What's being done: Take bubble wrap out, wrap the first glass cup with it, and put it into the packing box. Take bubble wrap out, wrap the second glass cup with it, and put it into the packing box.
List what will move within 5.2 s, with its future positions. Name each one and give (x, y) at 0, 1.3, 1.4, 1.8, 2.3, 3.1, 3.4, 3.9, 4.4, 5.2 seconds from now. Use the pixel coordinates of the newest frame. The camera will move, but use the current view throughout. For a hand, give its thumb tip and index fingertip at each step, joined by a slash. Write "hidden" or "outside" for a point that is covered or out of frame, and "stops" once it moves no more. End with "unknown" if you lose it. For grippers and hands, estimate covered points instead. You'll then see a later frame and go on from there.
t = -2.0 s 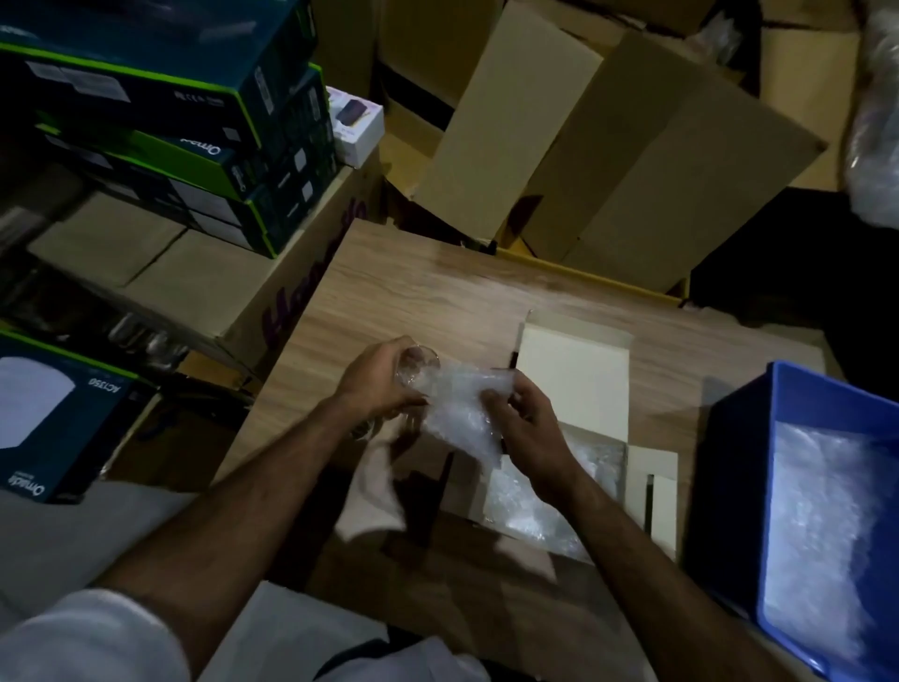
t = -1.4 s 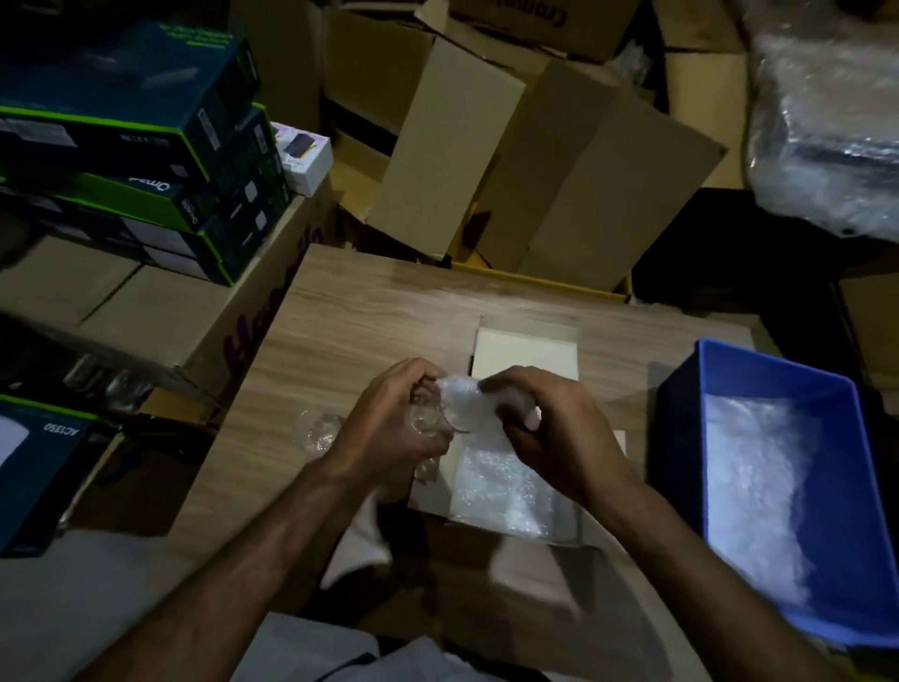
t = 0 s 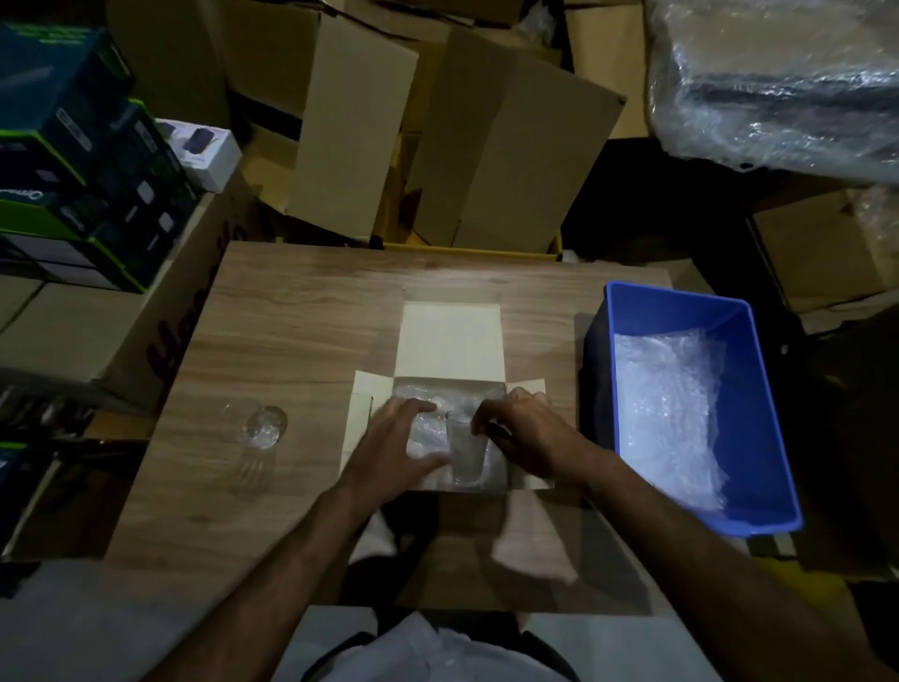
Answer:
clear glass cup: (468, 450) (488, 434) (490, 433) (490, 433) (490, 433) (490, 433) (490, 433) hidden hidden hidden
bubble wrap sheet: hidden hidden hidden (667, 395) (667, 395) (668, 391) (691, 378) (717, 366) (632, 402) (477, 430)
left hand: (449, 458)/(437, 408) (577, 424)/(576, 375) (617, 427)/(612, 381) (628, 419)/(635, 370) (618, 418)/(634, 367) (624, 421)/(631, 369) (631, 420)/(640, 362) (681, 381)/(735, 340) (590, 357)/(613, 363) (436, 430)/(421, 358)
right hand: (484, 426)/(473, 426) (646, 439)/(662, 397) (660, 458)/(681, 412) (649, 462)/(632, 440) (625, 427)/(640, 383) (627, 401)/(619, 397) (676, 397)/(665, 377) (711, 421)/(701, 381) (686, 389)/(697, 337) (515, 423)/(517, 348)

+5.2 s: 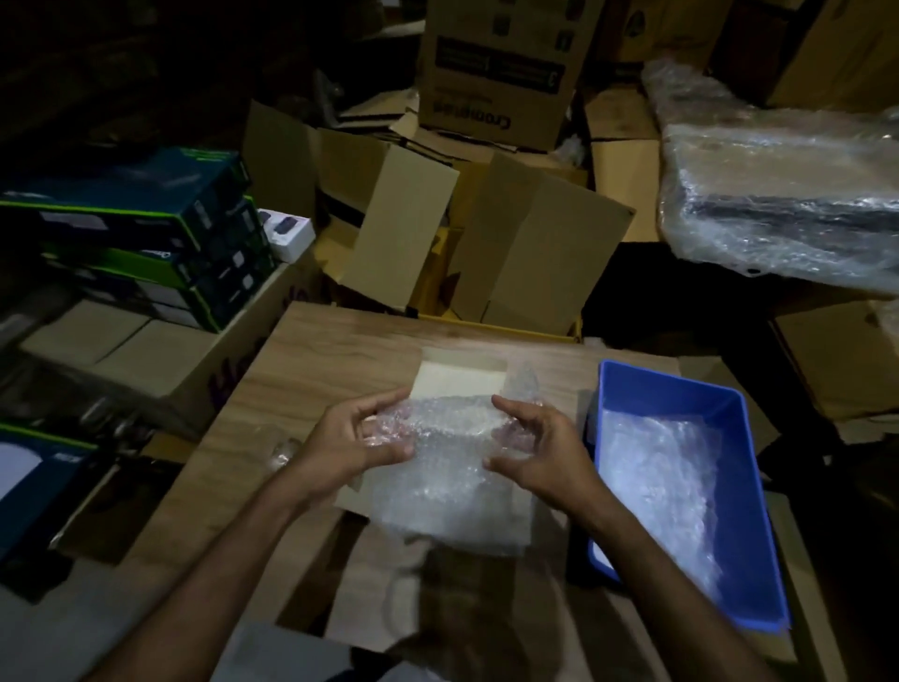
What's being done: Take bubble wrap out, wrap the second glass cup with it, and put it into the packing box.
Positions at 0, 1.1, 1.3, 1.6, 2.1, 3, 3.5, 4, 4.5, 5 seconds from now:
bubble wrap sheet: (449, 464) (357, 467) (337, 483) (332, 467) (361, 478) (366, 459) (364, 467) (347, 474) (315, 446) (283, 423)
left hand: (411, 455)/(410, 395) (297, 487)/(316, 442) (293, 467)/(325, 420) (314, 443)/(321, 386) (337, 461)/(340, 444) (356, 453)/(346, 406) (356, 486)/(368, 435) (335, 455)/(344, 457) (309, 450)/(317, 432) (266, 469)/(238, 420)
right hand: (482, 462)/(492, 398) (384, 483)/(405, 450) (355, 484)/(366, 452) (381, 465)/(381, 447) (391, 482)/(395, 461) (386, 466)/(432, 436) (380, 490)/(387, 441) (385, 460)/(378, 452) (340, 448)/(353, 427) (318, 436)/(309, 421)

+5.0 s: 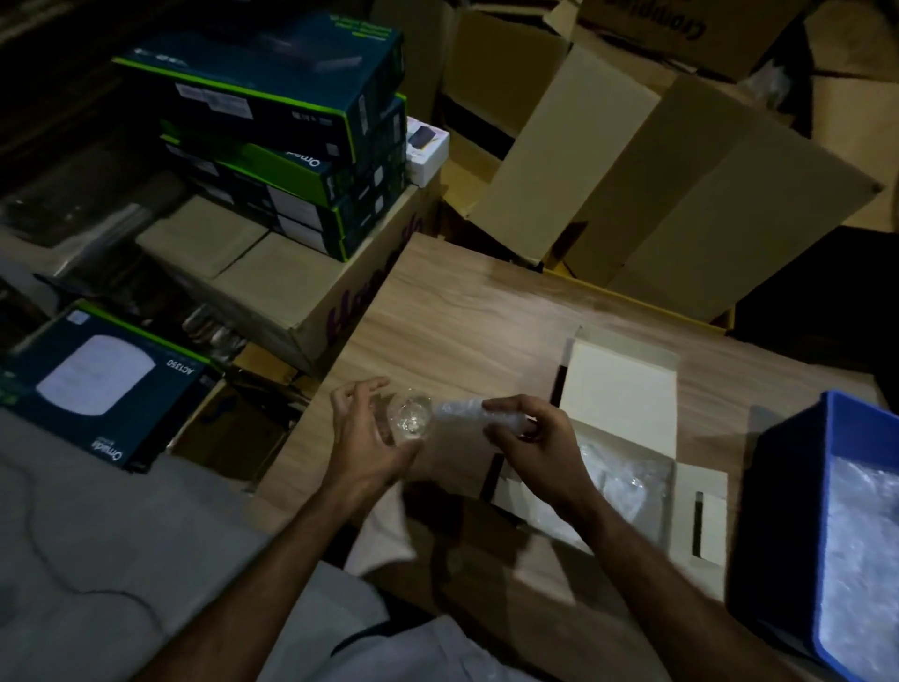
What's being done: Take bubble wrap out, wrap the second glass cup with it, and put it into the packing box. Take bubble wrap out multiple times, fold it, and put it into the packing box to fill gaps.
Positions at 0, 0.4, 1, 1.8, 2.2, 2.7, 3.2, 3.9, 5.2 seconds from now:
clear glass cup: (639, 496) (639, 496) hidden hidden hidden (611, 504) (615, 504) (604, 486) (604, 486)
clear glass cup: (406, 415) (411, 416) (498, 421) (584, 476) (573, 481) (574, 485) (582, 480) (576, 484) (576, 484)
bubble wrap sheet: (471, 413) (434, 411) (498, 420) (584, 479) (573, 481) (574, 485) (582, 480) (576, 484) (576, 484)
left hand: (420, 446)/(393, 385) (429, 438)/(422, 393) (521, 446)/(509, 386) (605, 508)/(604, 448) (559, 515)/(593, 477) (553, 522)/(578, 489) (592, 516)/(598, 476) (861, 558)/(852, 495) (831, 550)/(880, 499)
right hand: (493, 427)/(486, 408) (458, 411)/(444, 392) (518, 424)/(508, 414) (611, 490)/(619, 485) (615, 516)/(619, 499) (628, 520)/(627, 465) (636, 517)/(647, 467) (881, 577)/outside outside

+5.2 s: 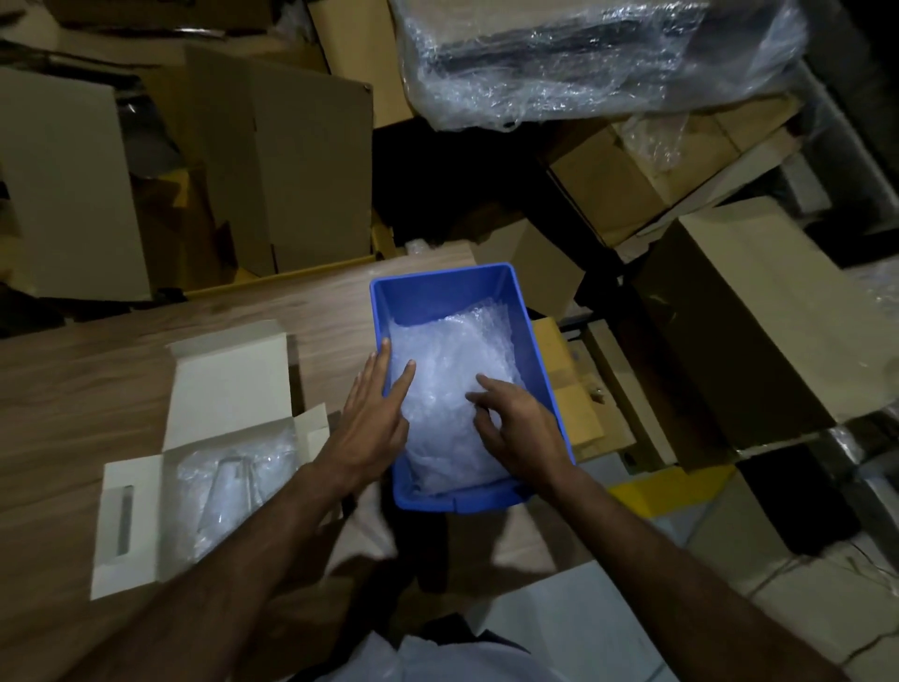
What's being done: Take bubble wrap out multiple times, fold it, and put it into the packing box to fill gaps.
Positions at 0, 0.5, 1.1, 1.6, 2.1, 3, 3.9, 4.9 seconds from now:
bubble wrap sheet: (452, 394) (439, 401) (246, 480) (207, 497) (191, 531) (156, 504) (150, 494) (150, 533)
left hand: (405, 414)/(409, 353) (405, 393)/(419, 362) (208, 440)/(220, 427) (108, 451)/(143, 480) (71, 496)/(98, 509) (44, 591)/(67, 570) (102, 533)/(72, 443) (106, 537)/(125, 526)
right hand: (478, 412)/(471, 394) (482, 388)/(477, 384) (322, 429)/(305, 416) (216, 460)/(255, 442) (283, 456)/(305, 427) (200, 438)/(209, 442) (160, 530)/(192, 398) (162, 532)/(185, 506)

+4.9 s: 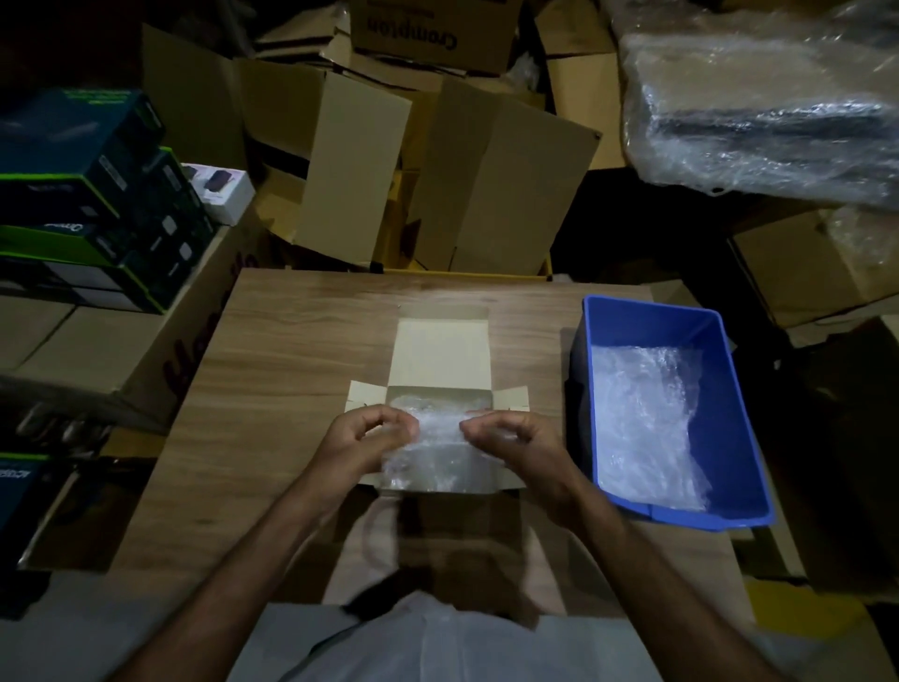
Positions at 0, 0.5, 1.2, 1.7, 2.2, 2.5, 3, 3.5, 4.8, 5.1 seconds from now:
bubble wrap sheet: (440, 436) (428, 450) (443, 427) (439, 424) (442, 425) (442, 431) (440, 436) hidden (478, 441) (478, 441)
left hand: (411, 427)/(415, 426) (400, 436)/(418, 433) (433, 412)/(436, 410) (421, 413)/(444, 405) (430, 424)/(441, 404) (442, 425)/(435, 416) (415, 429)/(444, 416) (510, 422)/(520, 399) (641, 451)/(649, 373) (620, 403)/(661, 366)
right hand: (470, 435)/(466, 425) (457, 452)/(452, 449) (437, 457)/(433, 455) (429, 464)/(430, 440) (428, 469)/(438, 436) (427, 470)/(436, 472) (432, 473)/(433, 473) (557, 433)/(567, 395) (711, 410)/(699, 384) (722, 422)/(718, 394)

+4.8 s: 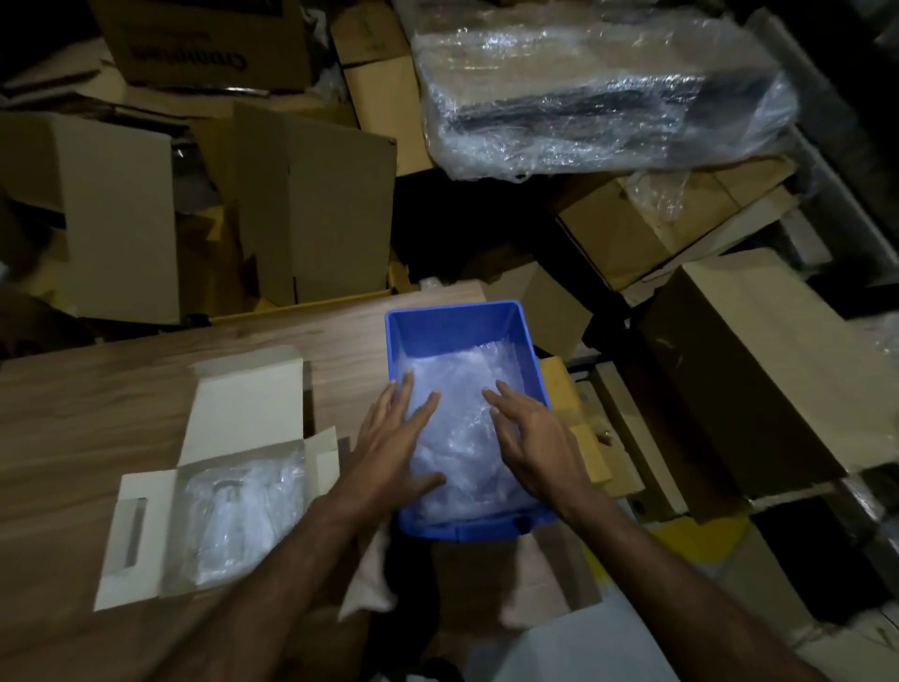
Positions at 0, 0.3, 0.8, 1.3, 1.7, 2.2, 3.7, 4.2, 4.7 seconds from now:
bubble wrap sheet: (464, 429) (465, 432) (455, 428) (452, 431) (450, 433) (453, 436) (211, 520) (217, 510) (210, 489)
left hand: (444, 469)/(436, 387) (413, 426)/(441, 379) (418, 443)/(432, 400) (424, 424)/(436, 393) (430, 426)/(410, 371) (431, 414)/(436, 372) (66, 481)/(106, 490) (69, 527)/(87, 467) (40, 500)/(68, 504)
right hand: (495, 411)/(486, 386) (502, 423)/(494, 395) (474, 497)/(472, 420) (463, 452)/(475, 397) (481, 423)/(464, 393) (485, 430)/(475, 395) (243, 467)/(289, 413) (266, 487)/(279, 433) (251, 439)/(255, 440)

